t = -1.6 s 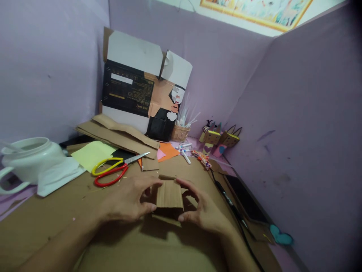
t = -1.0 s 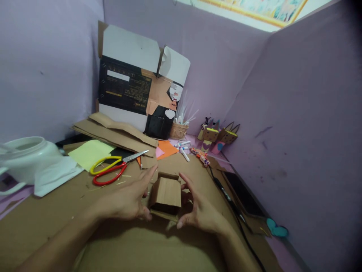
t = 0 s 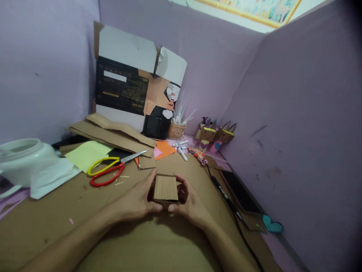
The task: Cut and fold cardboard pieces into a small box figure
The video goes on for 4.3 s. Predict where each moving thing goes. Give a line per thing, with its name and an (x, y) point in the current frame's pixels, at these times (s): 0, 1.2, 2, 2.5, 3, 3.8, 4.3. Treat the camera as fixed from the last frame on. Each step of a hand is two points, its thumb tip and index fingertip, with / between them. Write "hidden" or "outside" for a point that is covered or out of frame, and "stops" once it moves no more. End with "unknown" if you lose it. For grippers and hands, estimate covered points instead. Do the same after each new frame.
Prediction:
folded brown cardboard strips: (166, 190) (165, 191) (174, 189) (174, 191) (177, 193) (173, 194) (172, 192)
right hand: (168, 210)/(174, 176) (170, 203)/(174, 176) (181, 176)/(171, 177) (182, 172)/(174, 186) (190, 177)/(179, 183) (175, 213)/(196, 179) (171, 211)/(192, 176)

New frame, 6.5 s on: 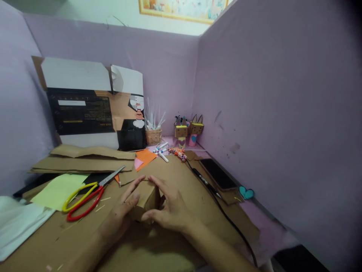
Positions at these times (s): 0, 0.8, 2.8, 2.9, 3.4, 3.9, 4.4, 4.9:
folded brown cardboard strips: (145, 199) (145, 202) (139, 187) (145, 184) (158, 205) (159, 209) (156, 217) (153, 195)
right hand: (141, 221)/(149, 176) (149, 210)/(152, 176) unknown

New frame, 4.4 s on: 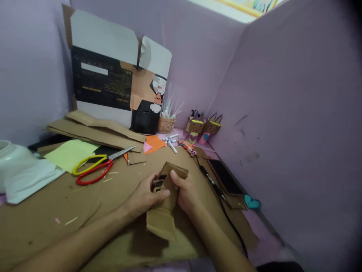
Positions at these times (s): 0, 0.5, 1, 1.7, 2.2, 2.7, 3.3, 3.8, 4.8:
folded brown cardboard strips: (165, 202) (162, 180) (162, 183) (162, 185) (153, 190) (158, 183) (153, 186) (144, 178) (142, 178)
left hand: (171, 193)/(167, 179) (169, 197)/(170, 191) (169, 186)/(170, 185) (168, 185)/(169, 186) (164, 184)/(167, 180) (165, 191)/(169, 178) (159, 173)/(161, 172) unknown
right hand: (170, 173)/(166, 168) (167, 154)/(163, 154) (170, 152)/(160, 152) (170, 152)/(160, 158) (163, 156)/(153, 161) (164, 157)/(155, 161) (158, 159)/(151, 160) (158, 160)/(154, 174) (137, 196)/(139, 189)

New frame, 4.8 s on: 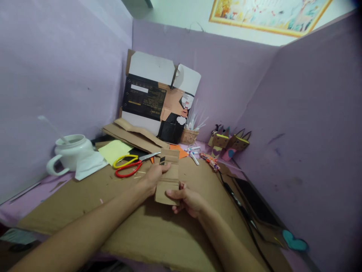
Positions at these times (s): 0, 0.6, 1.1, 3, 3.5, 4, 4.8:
folded brown cardboard strips: (169, 179) (174, 191) (176, 198) (186, 191) (179, 188) (183, 176) (181, 191)
left hand: (172, 165)/(177, 167) (186, 181)/(185, 180) (190, 181)/(190, 182) (193, 203)/(193, 195) (183, 195)/(181, 194) (169, 188)/(176, 184) (176, 193)/(191, 180)
right hand: (165, 193)/(165, 188) (191, 165)/(194, 168) (190, 168)/(195, 175) (197, 164)/(192, 163) (193, 167)/(194, 162) (176, 191)/(167, 167) (189, 182)/(184, 182)

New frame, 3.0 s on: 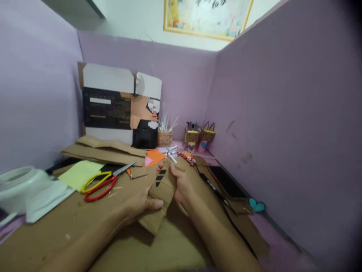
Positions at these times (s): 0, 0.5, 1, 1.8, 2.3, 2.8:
folded brown cardboard strips: (161, 196) (157, 195) (157, 182) (153, 198) (148, 209) (159, 179)
left hand: (166, 207)/(169, 197) (159, 201)/(158, 200) (144, 198)/(152, 191) (147, 202)/(160, 185) (141, 211)/(159, 199) (138, 176)/(145, 165)
right hand: (168, 166)/(163, 167) (168, 170)/(169, 165) (152, 199)/(137, 178) (162, 186)/(155, 188) (178, 184)/(166, 170) (159, 183)/(160, 182)

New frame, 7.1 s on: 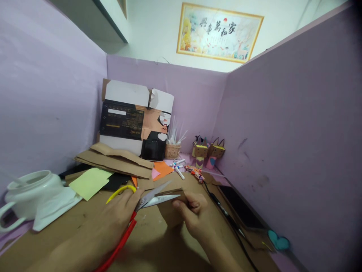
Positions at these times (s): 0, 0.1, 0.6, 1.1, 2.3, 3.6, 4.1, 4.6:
folded brown cardboard strips: (172, 208) (172, 208) (171, 209) (169, 214) (170, 217) (174, 196) (165, 218) (159, 216)
red and yellow scissors: (134, 209) (134, 209) (132, 212) (134, 213) (138, 216) (123, 194) (117, 197) (108, 201)
left hand: (128, 212)/(146, 192) (126, 211)/(144, 191) (124, 210)/(141, 194) (123, 211)/(142, 198) (130, 216)/(142, 213) (126, 194)/(122, 195) unknown
right hand: (175, 201)/(169, 205) (175, 201)/(171, 206) (174, 202)/(176, 213) (173, 207)/(170, 214) (171, 209)/(179, 222) (178, 196)/(175, 201) (177, 224)/(160, 221) outside

